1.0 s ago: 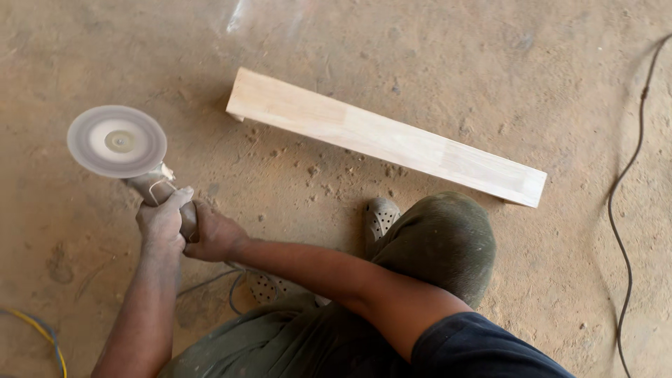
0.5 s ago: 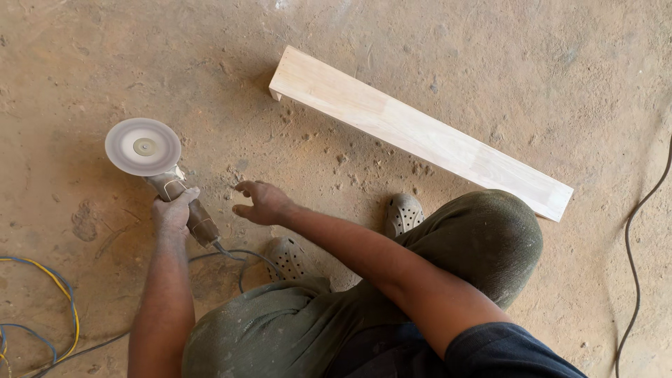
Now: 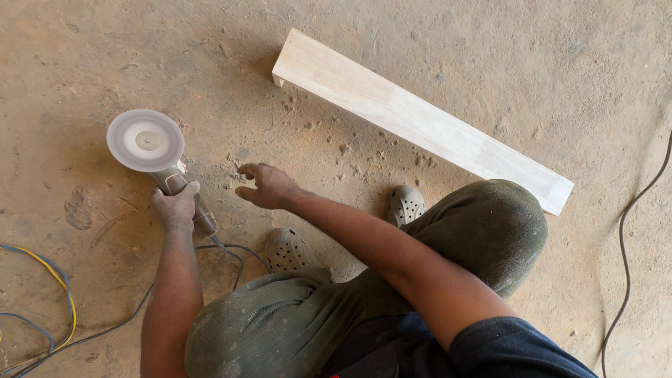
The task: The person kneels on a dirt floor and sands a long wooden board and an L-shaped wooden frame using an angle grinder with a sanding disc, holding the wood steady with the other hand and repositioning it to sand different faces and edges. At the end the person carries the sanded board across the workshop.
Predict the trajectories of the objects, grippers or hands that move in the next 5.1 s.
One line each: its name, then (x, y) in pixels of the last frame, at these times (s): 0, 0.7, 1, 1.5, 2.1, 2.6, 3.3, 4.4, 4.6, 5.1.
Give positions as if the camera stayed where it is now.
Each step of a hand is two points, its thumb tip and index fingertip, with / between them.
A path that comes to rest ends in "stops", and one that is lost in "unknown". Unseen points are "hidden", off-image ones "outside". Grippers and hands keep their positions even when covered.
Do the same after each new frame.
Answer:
angle grinder with sanding disc: (165, 171) (140, 171) (152, 174) (152, 174) (152, 174) hidden hidden hidden hidden hidden
long pale wooden board with end pieces: (420, 122) (420, 122) (404, 134) (419, 132) (568, 332) outside outside outside outside outside
left hand: (197, 182)/(169, 181) (177, 185)/(143, 184) (200, 191)/(172, 183) (244, 249)/(233, 238) (328, 293)/(308, 263) (401, 121)/(363, 111) (625, 42)/(585, 25) outside outside outside
right hand: (234, 192)/(239, 169) (363, 111)/(362, 70) (410, 179)/(429, 121) (421, 177)/(430, 116) (495, 346)/(536, 277) outside (578, 358)/outside outside outside outside

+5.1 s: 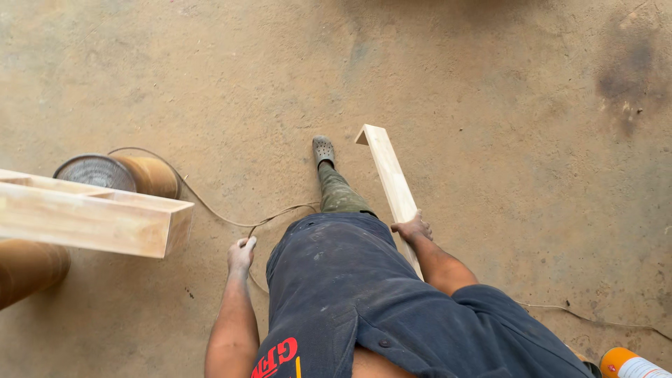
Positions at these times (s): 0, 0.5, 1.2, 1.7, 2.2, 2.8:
long pale wooden board with end pieces: (403, 210) (377, 107) (330, 74) (300, 29) (244, 47) (105, 47)
left hand: (259, 230)/(255, 236) (231, 168)/(226, 174) (168, 83)/(167, 97) outside outside outside
right hand: (390, 230)/(424, 206) (367, 134)/(395, 97) (308, 87)/(338, 60) (274, 31)/(317, 22) (216, 35)/(272, 42) (91, 13)/(115, 80)

